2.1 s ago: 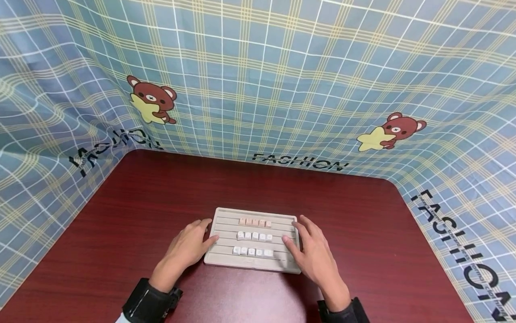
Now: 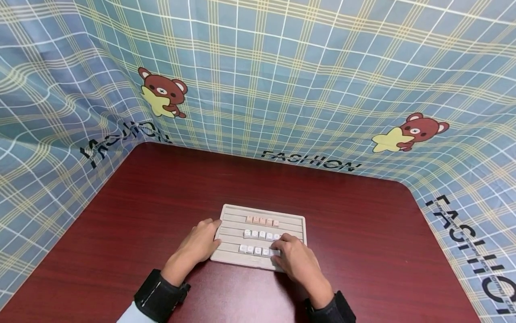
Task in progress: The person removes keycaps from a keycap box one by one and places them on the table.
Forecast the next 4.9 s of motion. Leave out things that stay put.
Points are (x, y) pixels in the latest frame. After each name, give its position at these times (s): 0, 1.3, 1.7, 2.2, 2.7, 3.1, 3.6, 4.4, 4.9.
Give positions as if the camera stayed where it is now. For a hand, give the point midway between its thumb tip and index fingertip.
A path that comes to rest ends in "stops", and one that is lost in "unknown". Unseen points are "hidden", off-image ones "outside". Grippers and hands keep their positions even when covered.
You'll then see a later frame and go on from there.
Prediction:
wide white keycap: (274, 254) (285, 252) (302, 249) (316, 251) (321, 254) (321, 256) (320, 256) hidden hidden
right hand: (273, 255) (284, 253) (301, 251) (313, 252) (319, 257) (320, 260) (321, 262) (300, 246) (282, 243)

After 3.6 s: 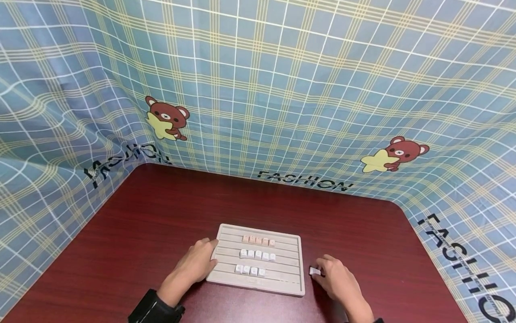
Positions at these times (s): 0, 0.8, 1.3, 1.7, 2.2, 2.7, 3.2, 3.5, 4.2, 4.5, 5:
small white keycap: (272, 257) (272, 257) (272, 257) (272, 257) (273, 256) (273, 256) (272, 257) (275, 256) (296, 257) (308, 258) (321, 261)
right hand: (316, 278) (295, 262) (277, 259) (274, 259) (273, 260) (273, 259) (273, 260) (276, 261) (296, 261) (308, 262) (321, 265)

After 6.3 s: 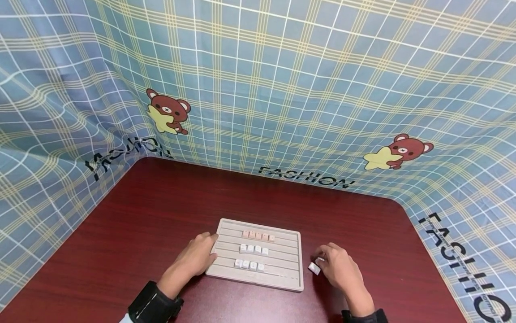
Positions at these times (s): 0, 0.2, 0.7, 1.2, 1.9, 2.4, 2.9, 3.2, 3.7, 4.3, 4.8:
small white keycap: (261, 267) (261, 267) (261, 267) (261, 267) (261, 265) (261, 266) (264, 265) (278, 260) (304, 253) (308, 255) (308, 256)
right hand: (318, 261) (307, 259) (281, 261) (264, 267) (261, 269) (262, 269) (265, 268) (276, 263) (303, 256) (309, 259) (308, 259)

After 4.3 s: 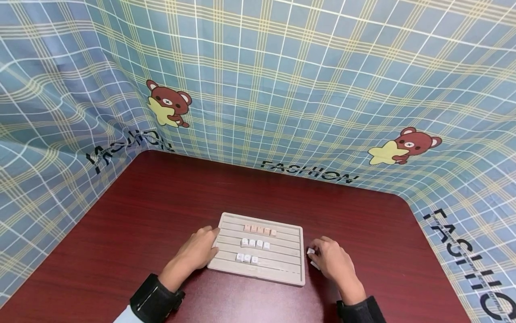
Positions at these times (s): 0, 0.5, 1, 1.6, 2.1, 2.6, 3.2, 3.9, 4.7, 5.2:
small white keycap: (267, 245) (267, 245) (267, 245) (267, 245) (267, 245) (267, 245) (267, 245) (273, 245) (307, 253) (308, 259)
right hand: (312, 255) (311, 255) (300, 252) (278, 247) (268, 247) (266, 248) (267, 249) (273, 248) (308, 256) (309, 263)

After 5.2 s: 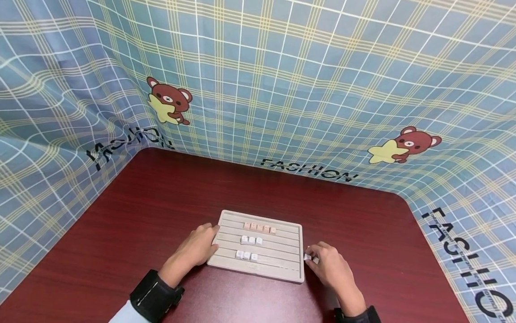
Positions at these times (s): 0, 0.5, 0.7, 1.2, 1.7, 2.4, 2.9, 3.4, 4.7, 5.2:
small white keycap: (254, 257) (254, 257) (254, 257) (254, 257) (254, 257) (254, 257) (254, 259) (254, 259) (281, 252) (311, 252)
right hand: (308, 261) (309, 262) (309, 262) (296, 260) (267, 256) (257, 258) (256, 262) (257, 264) (282, 257) (312, 258)

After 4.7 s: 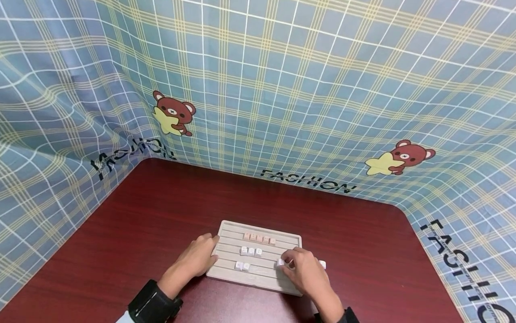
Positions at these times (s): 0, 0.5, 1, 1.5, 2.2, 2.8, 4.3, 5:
small white keycap: (281, 262) (310, 262) (322, 267) (327, 270) (326, 273) hidden (326, 273) (326, 273)
right hand: (282, 267) (312, 268) (325, 272) (330, 276) (328, 277) (305, 260) (260, 253) (264, 255)

